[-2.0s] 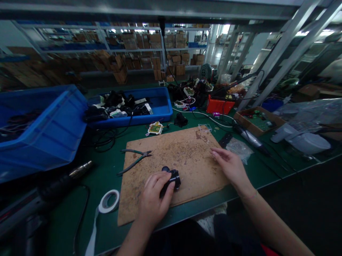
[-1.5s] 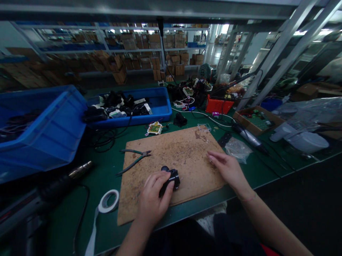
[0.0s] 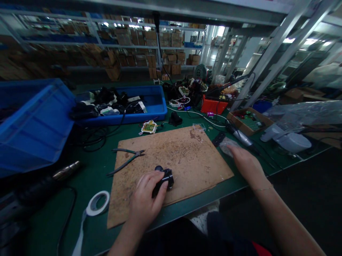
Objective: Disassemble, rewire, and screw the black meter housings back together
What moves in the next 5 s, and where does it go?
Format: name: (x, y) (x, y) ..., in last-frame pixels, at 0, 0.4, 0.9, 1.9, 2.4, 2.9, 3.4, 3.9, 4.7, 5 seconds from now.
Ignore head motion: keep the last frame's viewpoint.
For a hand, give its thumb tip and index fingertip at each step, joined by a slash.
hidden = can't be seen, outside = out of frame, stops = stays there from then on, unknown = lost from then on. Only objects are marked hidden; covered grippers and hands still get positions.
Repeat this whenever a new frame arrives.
black and silver electric screwdriver: (243, 138) (243, 138) (243, 138) (238, 133) (258, 132) (319, 140) (249, 139) (243, 139) (193, 133) (191, 133)
left hand: (164, 184)/(164, 176) (164, 184)/(165, 176) (164, 185)/(164, 176) (164, 185)/(165, 177) (164, 185)/(165, 177) (164, 185)/(165, 176) (163, 184)/(164, 177) (161, 177)/(164, 176) stops
right hand: (236, 155)/(225, 147) (218, 168)/(216, 163) (212, 178)/(209, 178) (236, 136)/(238, 132) (256, 139)/(260, 131) (303, 118)/(310, 109) (230, 131)/(232, 132) (256, 114)/(245, 124) (200, 113)/(200, 121) (194, 114)/(195, 121)

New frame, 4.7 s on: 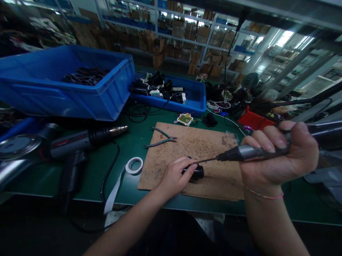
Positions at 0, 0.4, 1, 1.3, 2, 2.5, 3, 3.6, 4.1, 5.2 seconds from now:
black meter housing: (193, 171) (193, 171) (194, 172) (194, 172) (191, 173) (191, 174) (190, 174) (203, 178) (207, 179) (201, 177)
black and silver electric screwdriver: (283, 142) (286, 142) (287, 143) (285, 144) (262, 168) (230, 155) (283, 158) (325, 160) outside (300, 161)
left hand: (194, 166)/(199, 165) (196, 168)/(199, 168) (197, 170)/(201, 168) (197, 169)/(202, 167) (195, 184)/(201, 168) (194, 181)/(199, 171) (195, 180)/(201, 170) (206, 188)/(211, 174) (203, 172)/(204, 165) (205, 184)/(194, 160)
right hand: (303, 125)/(291, 132) (301, 124)/(288, 130) (305, 124)/(291, 130) (296, 126)/(288, 132) (243, 160)/(245, 158) (215, 154)/(220, 161) unknown

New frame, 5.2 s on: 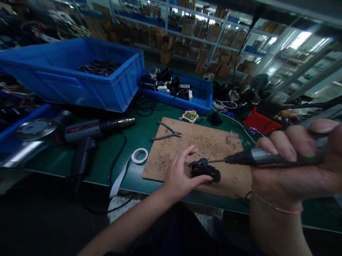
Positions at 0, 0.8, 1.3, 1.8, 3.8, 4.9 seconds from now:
black and silver electric screwdriver: (305, 151) (224, 124) (219, 127) (288, 142) hidden (261, 145)
left hand: (208, 177)/(199, 153) (202, 183)/(208, 172) (203, 181)/(208, 171) (207, 184)/(209, 174) (212, 182)/(210, 160) (205, 184)/(207, 168)
right hand: (335, 127)/(311, 132) (205, 122)/(209, 128) (200, 128)/(203, 132) (287, 125)/(288, 131) unknown

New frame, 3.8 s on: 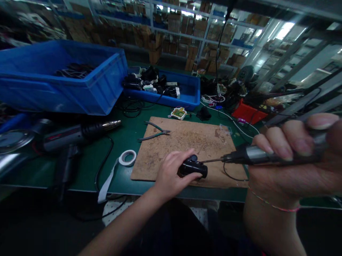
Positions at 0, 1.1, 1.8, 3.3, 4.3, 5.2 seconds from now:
black and silver electric screwdriver: hidden (237, 133) (291, 120) (271, 124) (299, 134) (290, 157)
left hand: (198, 175)/(195, 154) (194, 178)/(194, 163) (193, 177)/(194, 162) (194, 177)/(195, 163) (195, 177)/(195, 163) (193, 168)/(194, 164)

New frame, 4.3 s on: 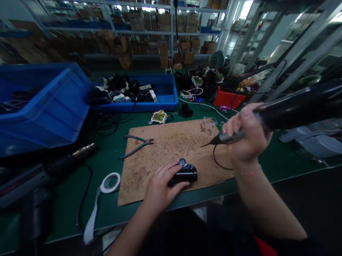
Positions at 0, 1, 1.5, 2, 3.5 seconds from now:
black meter housing: (182, 174) (177, 180) (175, 182) (174, 181) (178, 174)
black and silver electric screwdriver: (267, 119) (267, 138) (256, 141) (246, 144) hidden
left hand: (186, 183)/(182, 168) (177, 178)/(177, 173) (171, 182)/(172, 181) (171, 181)/(174, 182) (186, 189)/(173, 160)

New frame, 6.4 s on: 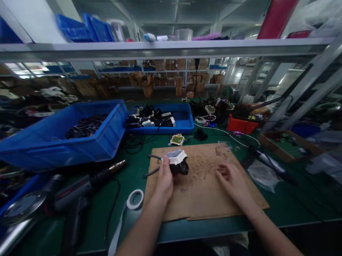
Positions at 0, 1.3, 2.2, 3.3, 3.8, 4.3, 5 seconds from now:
black meter housing: (176, 162) (177, 166) (176, 165) (176, 167) (179, 167) (180, 167) (182, 168)
left hand: (166, 155)/(172, 153) (165, 156)/(172, 155) (165, 157)/(170, 155) (168, 159)/(170, 156) (172, 161)/(171, 156) (171, 159)/(174, 157) (173, 157)/(177, 159)
right hand: (216, 171)/(217, 166) (235, 163)/(236, 156) (190, 179)/(185, 167) (189, 169)/(188, 184) (188, 176)/(186, 174) (195, 184)/(190, 171) (194, 186)/(190, 171)

